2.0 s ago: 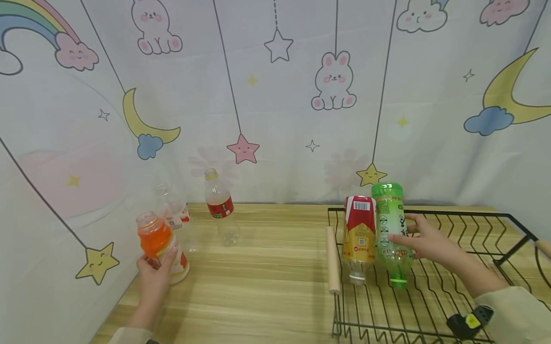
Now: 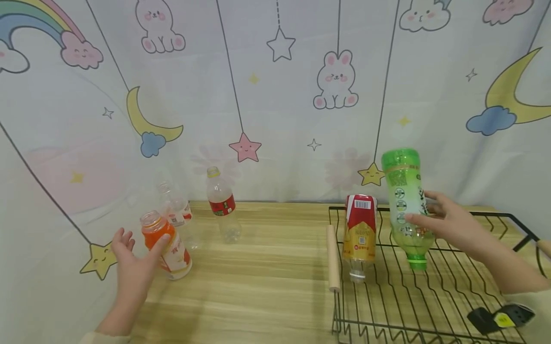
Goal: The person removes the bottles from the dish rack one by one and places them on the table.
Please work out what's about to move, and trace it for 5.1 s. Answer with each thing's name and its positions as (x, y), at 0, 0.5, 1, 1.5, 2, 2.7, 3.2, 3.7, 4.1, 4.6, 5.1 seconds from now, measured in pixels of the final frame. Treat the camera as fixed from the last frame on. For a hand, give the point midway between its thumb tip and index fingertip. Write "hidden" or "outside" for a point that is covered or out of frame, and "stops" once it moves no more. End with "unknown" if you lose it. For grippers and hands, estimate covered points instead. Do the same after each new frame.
green plastic bottle: (408, 207) (397, 207) (382, 219) (364, 234) (347, 256) (339, 276) (332, 280) (329, 286) (329, 286) (315, 270) (294, 252)
left hand: (141, 230) (172, 220) (213, 224) (246, 235) (276, 251) (308, 269) (316, 277) (320, 282) (321, 281) (309, 269) (288, 252)
right hand: (407, 200) (398, 200) (381, 208) (361, 226) (342, 248) (327, 264) (320, 268) (317, 274) (317, 274) (323, 250) (347, 222)

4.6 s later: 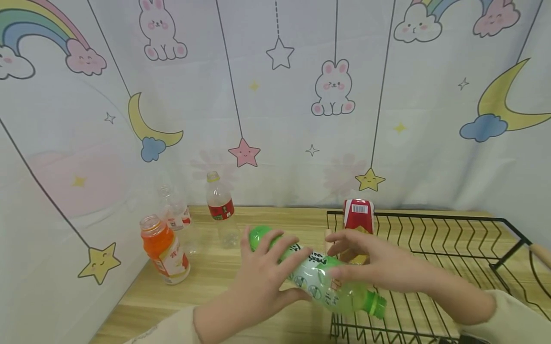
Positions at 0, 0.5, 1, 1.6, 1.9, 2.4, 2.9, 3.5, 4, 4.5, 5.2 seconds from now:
green plastic bottle: (313, 272) (293, 255) (270, 234) (230, 219) (221, 223) (212, 229) (212, 236) stops
red and gold labeled bottle: (358, 231) (358, 231) (358, 231) (358, 231) (358, 231) (358, 231) (358, 231) (353, 235) (354, 235) (359, 227) (353, 214)
left hand: (307, 271) (286, 254) (261, 237) (231, 222) (220, 222) (209, 225) (208, 232) (206, 234) unknown
right hand: (321, 252) (344, 225) (363, 212) (367, 214) (366, 218) (362, 226) (360, 229) (358, 231) (356, 231) (365, 220) (370, 204)

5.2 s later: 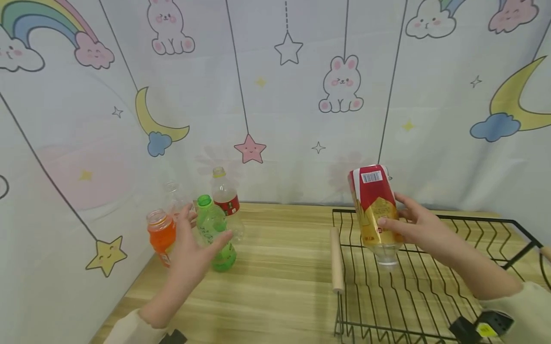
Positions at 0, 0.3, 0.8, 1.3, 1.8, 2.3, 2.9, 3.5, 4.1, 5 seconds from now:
red and gold labeled bottle: (376, 215) (369, 221) (360, 242) (350, 265) (344, 282) (340, 286) (339, 287) (323, 255) (295, 220) (275, 211)
left hand: (207, 213) (237, 218) (281, 239) (311, 258) (327, 275) (332, 280) (331, 280) (313, 253) (289, 224) (273, 211)
right hand: (378, 203) (370, 210) (356, 229) (340, 248) (331, 262) (328, 265) (327, 265) (351, 237) (375, 269) (376, 300)

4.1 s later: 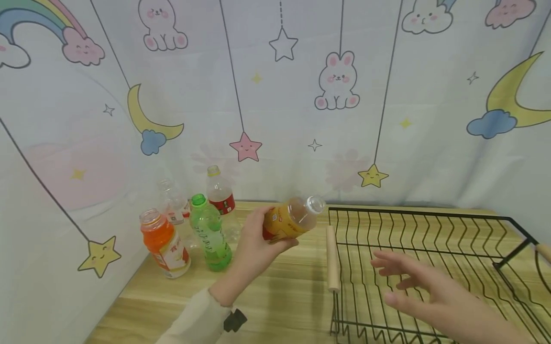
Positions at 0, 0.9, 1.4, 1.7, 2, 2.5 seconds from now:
red and gold labeled bottle: (290, 219) (271, 210) (267, 213) (265, 217) (262, 221) (258, 224)
left hand: (284, 223) (268, 210) (266, 211) (263, 214) (260, 217) (255, 220)
right hand: (371, 268) (372, 299) (364, 310) (362, 324) (361, 327) (361, 334)

